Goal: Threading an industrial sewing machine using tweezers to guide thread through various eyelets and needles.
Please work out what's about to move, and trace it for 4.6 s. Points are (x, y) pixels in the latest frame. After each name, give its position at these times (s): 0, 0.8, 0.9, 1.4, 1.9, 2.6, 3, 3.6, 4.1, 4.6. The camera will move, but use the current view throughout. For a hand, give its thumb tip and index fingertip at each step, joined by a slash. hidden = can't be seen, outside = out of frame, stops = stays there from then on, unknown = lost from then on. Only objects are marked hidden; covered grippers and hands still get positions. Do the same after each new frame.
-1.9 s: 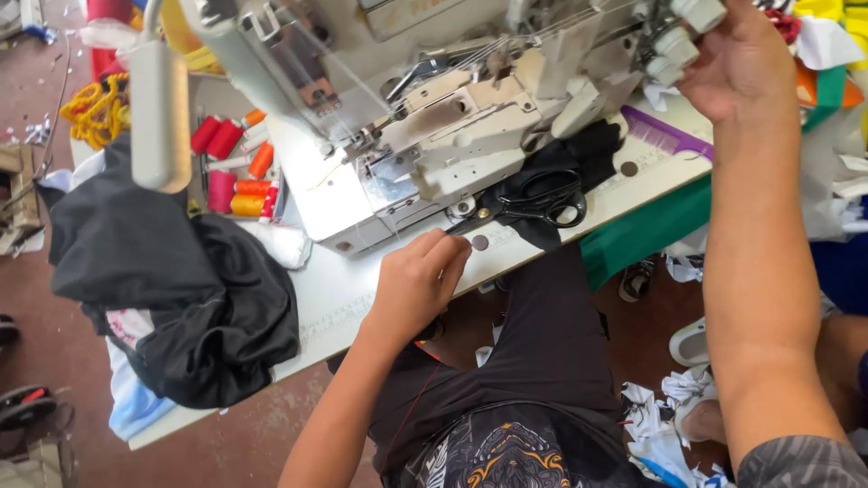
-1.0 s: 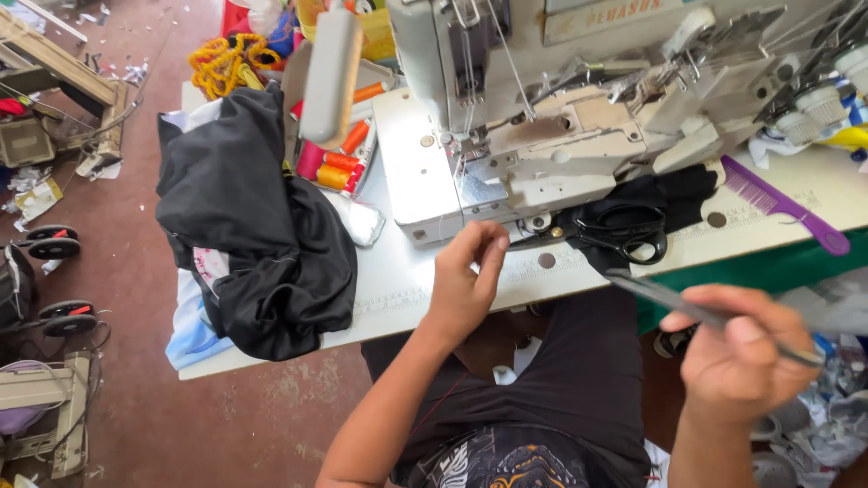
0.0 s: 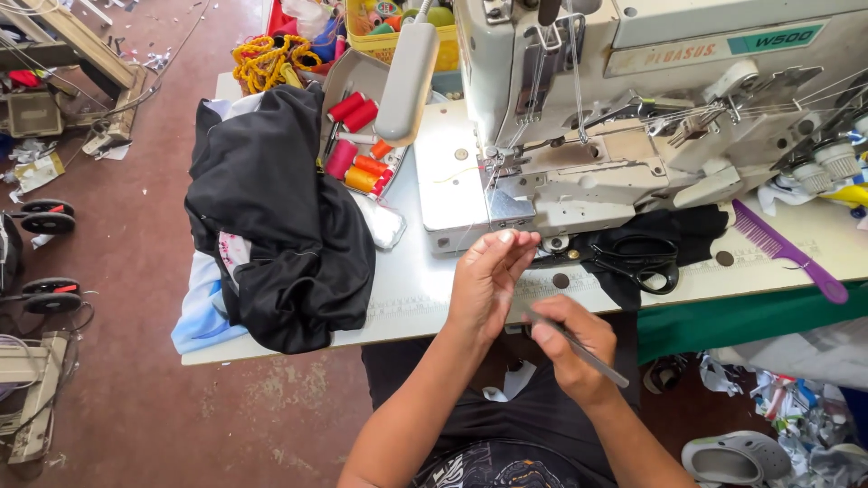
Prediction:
metal tweezers: (576, 347) (556, 285) (554, 286) (555, 283) (570, 214) (563, 205) stops
white thread: (488, 214) (489, 212) (488, 213) (489, 209) (496, 187) stops
left hand: (512, 236)/(518, 239) (514, 233)/(521, 228) (512, 234)/(520, 228) (505, 236)/(517, 223) (446, 175)/(476, 164) (461, 171)/(478, 173) stops
right hand: (541, 322)/(531, 317) (539, 264)/(534, 257) (538, 264)/(533, 257) (538, 259)/(529, 254) (539, 193)/(524, 194) (536, 188)/(523, 186) stops

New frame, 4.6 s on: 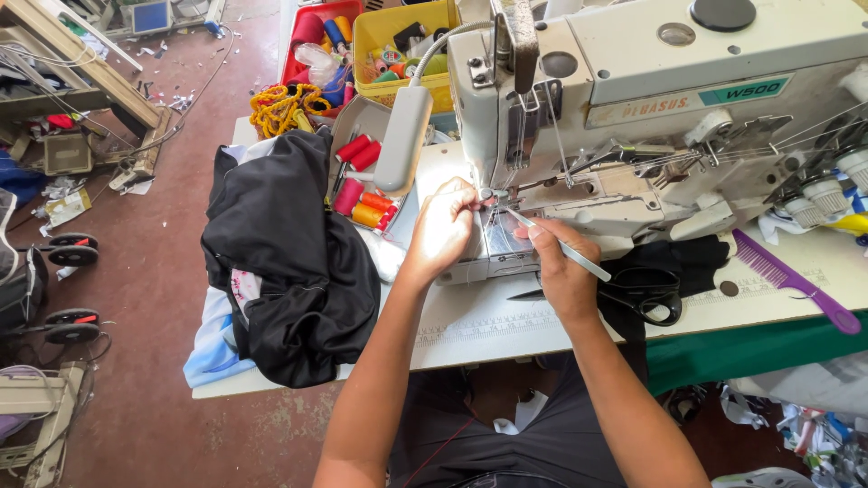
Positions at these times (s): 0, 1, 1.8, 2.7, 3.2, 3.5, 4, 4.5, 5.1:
metal tweezers: (557, 244) (556, 249) (555, 285) (581, 335) (619, 347) (610, 315) (610, 313) (646, 304) hidden
black scissors: (623, 294) (623, 294) (623, 294) (623, 294) (623, 294) (623, 294) (623, 294) (611, 297) (637, 378)
white thread: (495, 218) (491, 221) (487, 236) (488, 248) (508, 255) (504, 257) (506, 269) (494, 269) (500, 263)
left hand: (462, 210)/(479, 213) (465, 219)/(478, 211) (446, 208)/(466, 190) (485, 269)/(502, 264) (536, 294)/(537, 293) (538, 298)/(544, 297) (551, 308)/(553, 309) (544, 305)/(541, 307) (525, 298)/(526, 305)
right hand: (534, 225)/(522, 222) (530, 229)/(519, 228) (524, 268)/(519, 265) (557, 319)/(553, 306) (595, 322)/(588, 296) (564, 305)/(560, 284) (566, 293)/(567, 322) (666, 309)/(645, 284) (639, 439)/(631, 420)

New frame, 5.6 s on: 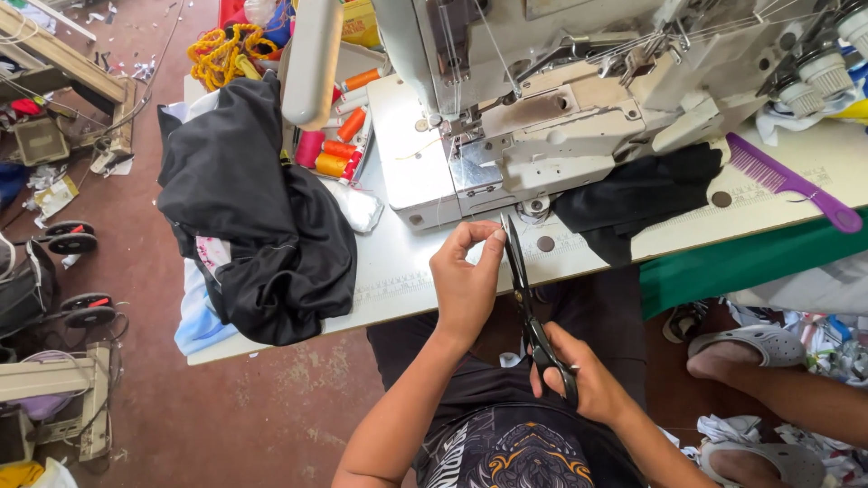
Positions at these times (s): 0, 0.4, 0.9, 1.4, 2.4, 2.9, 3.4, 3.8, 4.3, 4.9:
metal tweezers: hidden hidden (670, 203) (571, 312) (534, 274) (529, 270) (558, 194) (533, 163) stops
black scissors: (530, 319) (554, 310) (621, 204) stops
white thread: (464, 201) (457, 201) (462, 207) (451, 210) (453, 199) (453, 199) (463, 173) (455, 168) stops
left hand: (497, 233)/(500, 241) (494, 234)/(496, 241) (478, 248)/(483, 252) (477, 237)/(481, 238) (478, 224)/(480, 222) (474, 224)/(476, 221) (408, 209)/(421, 194) (425, 141)/(444, 138) stops
right hand: (546, 372)/(534, 360) (554, 355)/(560, 336) (676, 212)/(646, 188) (565, 309)/(545, 297) (515, 252)/(503, 247) (509, 248)/(498, 245) (526, 172)/(510, 174) (504, 145)/(489, 151) stops

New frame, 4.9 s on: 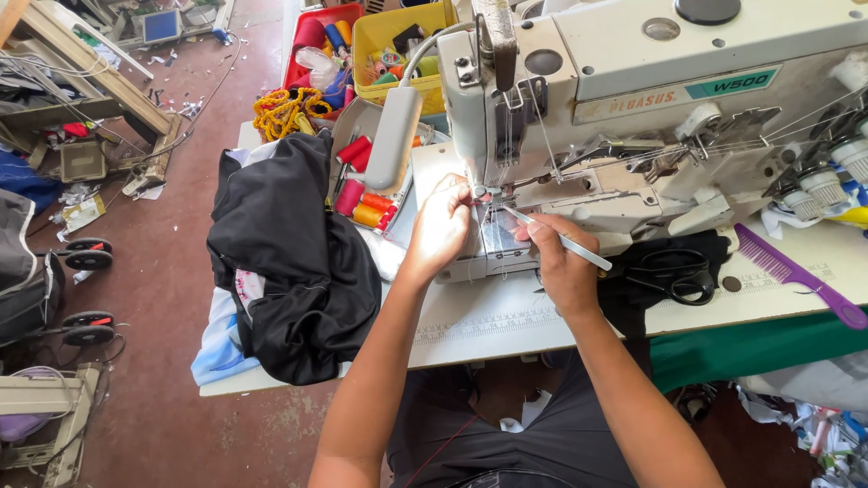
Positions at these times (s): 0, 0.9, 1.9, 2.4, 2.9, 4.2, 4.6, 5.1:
metal tweezers: (557, 237) (555, 236) (552, 246) (556, 247) (679, 309) (537, 197) stops
white thread: (484, 236) (483, 237) (483, 246) (483, 244) (481, 229) (488, 278) (490, 273) (493, 270)
left hand: (457, 209)/(473, 208) (456, 205)/(477, 206) (461, 217)/(476, 210) (458, 218)/(474, 212) (456, 218)/(469, 216) (484, 315)/(495, 329) stops
right hand: (534, 219)/(519, 224) (530, 219)/(518, 222) (528, 226)/(523, 222) (531, 228)/(521, 225) (659, 283)/(645, 278) (497, 210)/(490, 227) (494, 209)/(484, 219) (495, 209)/(489, 209)

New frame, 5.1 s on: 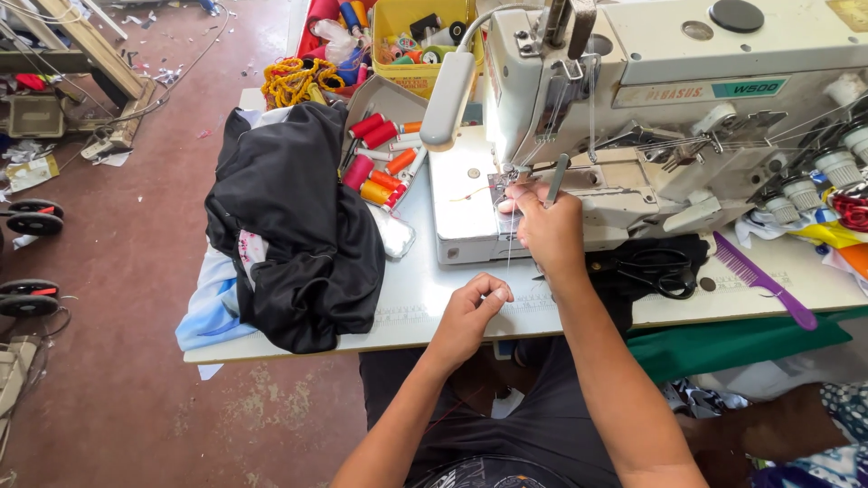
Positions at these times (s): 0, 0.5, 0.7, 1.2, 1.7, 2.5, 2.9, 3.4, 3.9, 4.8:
metal tweezers: (556, 182) (582, 203) (589, 234) (568, 321) (611, 292) (697, 276) (682, 253) (663, 258) (651, 264) (658, 275)
white thread: (511, 247) (523, 214) (528, 213) (524, 237) (522, 227) (503, 234) (506, 241) (503, 229) stops
left hand: (505, 288)/(512, 301) (418, 272)/(425, 279) (380, 213)/(383, 222) (333, 231)/(303, 216) (569, 296)/(579, 285) (553, 302)/(551, 304) (551, 298)/(549, 302) (539, 279)/(538, 282) stops
right hand: (518, 189)/(510, 189) (548, 199)/(541, 211) (544, 236)/(538, 252) (547, 311)/(537, 324) (571, 286)/(558, 301) (712, 284)/(694, 246) (703, 265)/(688, 238) (678, 268)/(655, 249) (670, 279)/(651, 257) (673, 293)/(657, 268)

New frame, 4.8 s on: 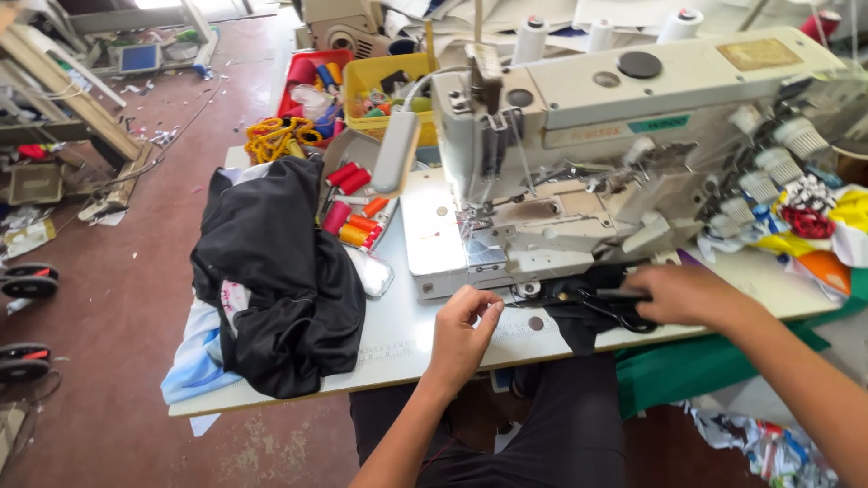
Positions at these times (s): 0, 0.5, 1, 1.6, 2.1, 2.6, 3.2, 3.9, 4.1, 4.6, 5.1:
metal tweezers: (623, 293) hidden hidden hidden hidden hidden (668, 301) (515, 387) (525, 346) (512, 335) (509, 332)
black scissors: (591, 301) (615, 319) (583, 353) (531, 409) (511, 391) (588, 347) (595, 288) stops
left hand: (499, 305)/(501, 310) (482, 291)/(487, 297) (492, 288)/(495, 293) (487, 302)/(490, 307) (478, 308)/(480, 313) (472, 306)/(475, 313) (466, 302)/(469, 306) (464, 298)/(468, 299) (465, 299)/(469, 298) (467, 294)/(472, 293) (465, 294)/(470, 289)
right hand: (637, 309)/(622, 286) (657, 352)/(642, 328) unknown

